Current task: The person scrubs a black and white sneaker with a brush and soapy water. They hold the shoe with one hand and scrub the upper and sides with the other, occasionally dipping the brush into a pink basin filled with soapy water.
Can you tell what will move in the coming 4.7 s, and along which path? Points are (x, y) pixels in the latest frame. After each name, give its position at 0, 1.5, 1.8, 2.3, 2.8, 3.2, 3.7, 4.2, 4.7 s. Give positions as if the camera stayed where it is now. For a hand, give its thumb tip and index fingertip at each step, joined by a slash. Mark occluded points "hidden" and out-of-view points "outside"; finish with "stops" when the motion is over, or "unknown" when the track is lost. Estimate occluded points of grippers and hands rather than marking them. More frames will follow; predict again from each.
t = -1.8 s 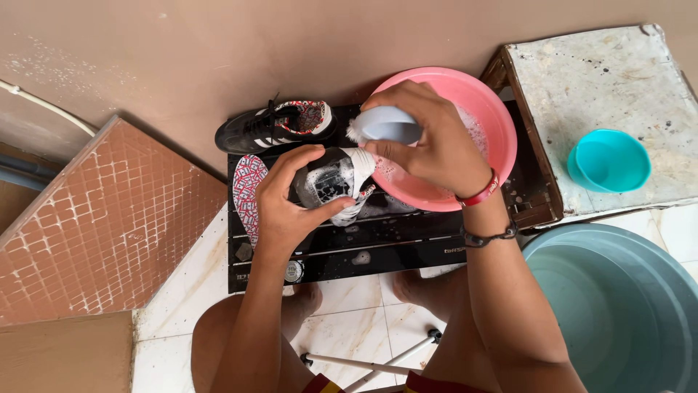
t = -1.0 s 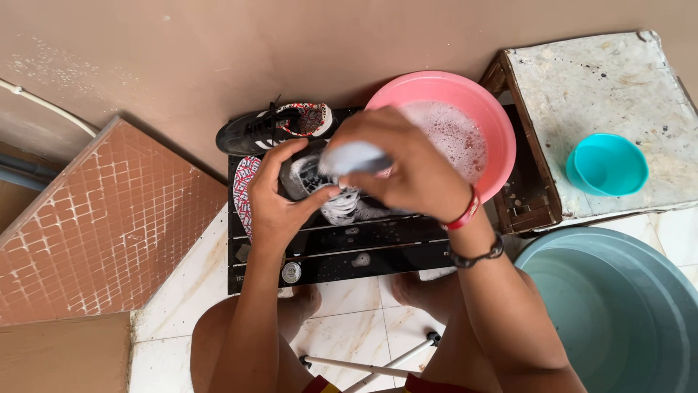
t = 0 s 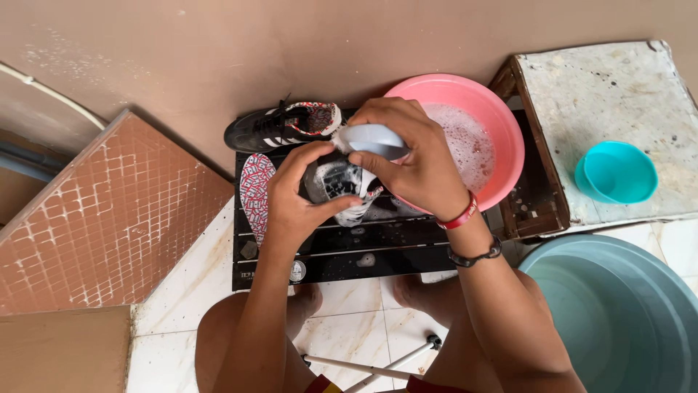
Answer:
black and white sneaker: (338, 183) (326, 164) (319, 165) (309, 154) (309, 150) (311, 150) (326, 163) (323, 163) (324, 148)
light blue scrub brush: (372, 141) (352, 132) (338, 141) (334, 154) (328, 168) (329, 165) (354, 133) (353, 147) (333, 169)
left hand: (361, 197)/(332, 148) (342, 177)/(297, 126) (335, 174)/(290, 126) (329, 175)/(281, 122) (327, 176)/(283, 122) (329, 179)/(287, 125) (339, 182)/(295, 124) (339, 182)/(300, 127) (332, 186)/(304, 133)
right hand: (346, 157)/(351, 127) (333, 144)/(351, 108) (322, 152)/(341, 130) (318, 169)/(340, 150) (309, 181)/(330, 166) (313, 177)/(330, 160) (337, 140)/(356, 124) (333, 156)/(354, 131) (317, 183)/(323, 157)

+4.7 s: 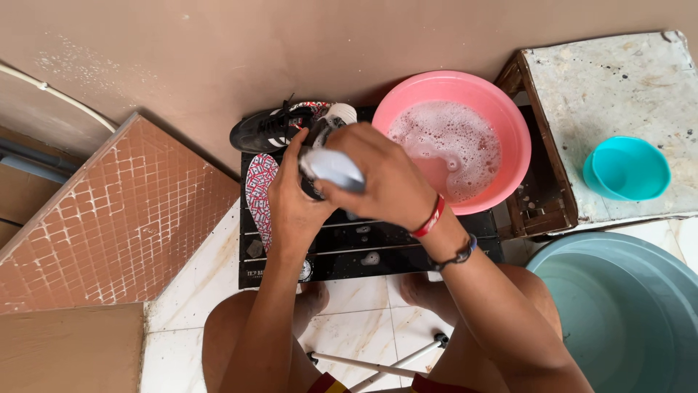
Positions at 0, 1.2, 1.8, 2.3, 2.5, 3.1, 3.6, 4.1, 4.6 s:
black and white sneaker: (325, 147) (343, 139) (340, 176) (319, 161) (316, 160) (312, 170) (305, 166) (301, 167) (297, 164)
light blue scrub brush: (333, 168) (328, 177) (360, 124) (371, 136) (357, 149) (349, 157) (342, 167) (337, 173) (323, 191)
left hand: (333, 185)/(304, 133) (354, 188)/(320, 143) (354, 191)/(314, 138) (316, 164)/(282, 123) (273, 150)/(276, 124) (283, 150)/(272, 124) (272, 147)/(264, 126) (268, 148)/(260, 126) (264, 147)/(258, 125)
right hand: (317, 182)/(322, 156) (308, 191)/(311, 164) (340, 134)/(357, 110) (356, 137)/(375, 139) (363, 127)/(362, 145) (350, 141)/(356, 158) (329, 162)/(340, 174) (321, 170)/(333, 180) (303, 193)/(318, 198)

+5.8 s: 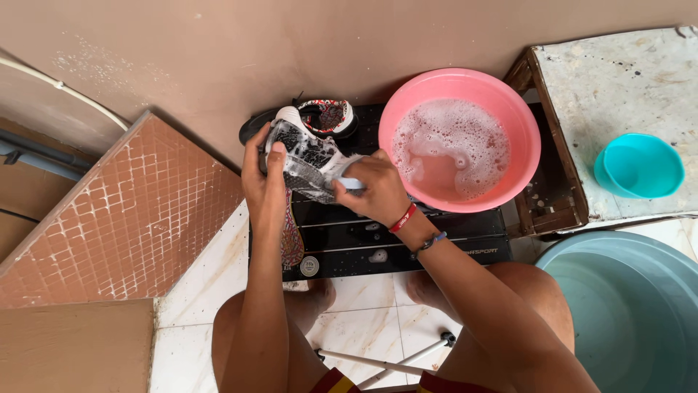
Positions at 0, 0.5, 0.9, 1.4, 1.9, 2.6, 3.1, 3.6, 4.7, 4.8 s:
light blue scrub brush: (347, 180) (348, 177) (352, 172) (359, 169) (358, 168) (315, 202) (323, 193) (331, 181) (332, 175) (325, 189)
left hand: (277, 142)/(268, 122) (279, 141)/(271, 120) (287, 146)/(278, 122) (291, 151)/(285, 121) (291, 154)/(286, 126) (287, 149)/(285, 128) (286, 150)/(285, 126) (291, 148)/(293, 123) (302, 148)/(315, 127) (297, 150)/(310, 129)
right hand: (332, 181)/(348, 186) (332, 177)/(346, 182) (335, 171)/(351, 177) (341, 165)/(358, 171) (343, 164)/(357, 171) (299, 217)/(315, 220) (306, 214)/(323, 214) (312, 191)/(330, 196) (310, 205)/(334, 210) (309, 216)/(333, 223)

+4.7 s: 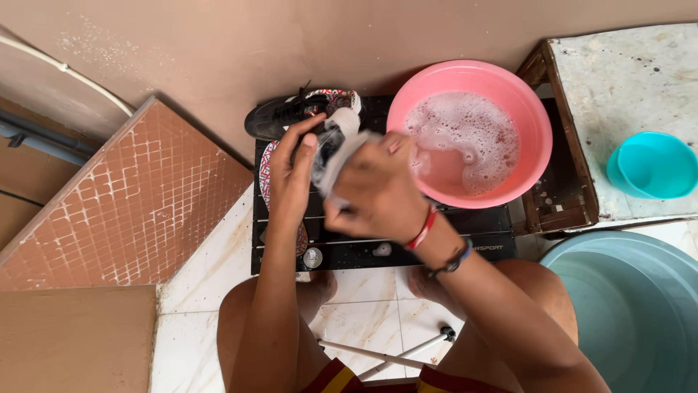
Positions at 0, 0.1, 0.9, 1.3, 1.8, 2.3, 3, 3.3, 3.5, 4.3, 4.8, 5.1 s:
black and white sneaker: (329, 151) (326, 158) (331, 164) (333, 167) (339, 170) (355, 174) (339, 152) (341, 175) (345, 154) (332, 160) (314, 165) (310, 151)
light blue scrub brush: (341, 166) (334, 180) (348, 169) (354, 165) (359, 177) (414, 119) (331, 191) (367, 166) (329, 180) (397, 123) (361, 152) (327, 188)
left hand: (311, 137)/(325, 116) (306, 139)/(320, 118) (312, 145)/(327, 126) (319, 148)/(334, 133) (329, 149)/(345, 135) (332, 150)/(347, 136) (305, 139)/(336, 121) (316, 148)/(345, 134) (311, 148)/(341, 134) (284, 138)/(305, 114) (298, 150)/(277, 124) (295, 132)/(265, 119)
right hand: (318, 196)/(342, 201) (317, 206)/(341, 215) (327, 197)/(351, 208) (333, 188)/(357, 193) (341, 202)/(366, 208) (396, 120)/(417, 131) (314, 214)/(334, 216) (350, 164)/(366, 165) (313, 221)/(331, 220) (381, 122)/(395, 130) (350, 156)/(356, 157) (306, 208)/(312, 201)

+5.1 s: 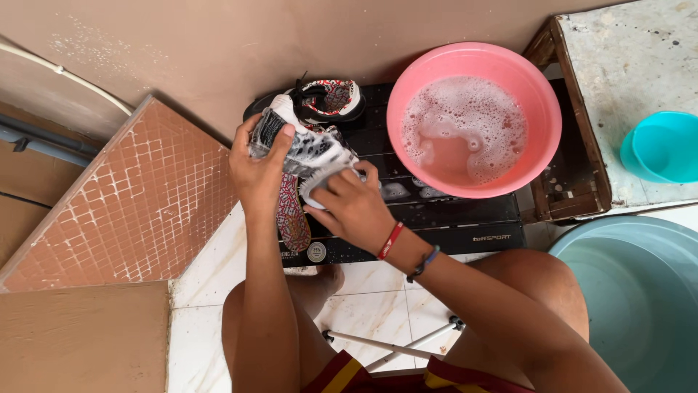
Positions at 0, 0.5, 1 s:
light blue scrub brush: (326, 183) (343, 168) (322, 181)
right hand: (305, 205)/(312, 198) (328, 171)/(339, 167) (310, 207)/(322, 205)

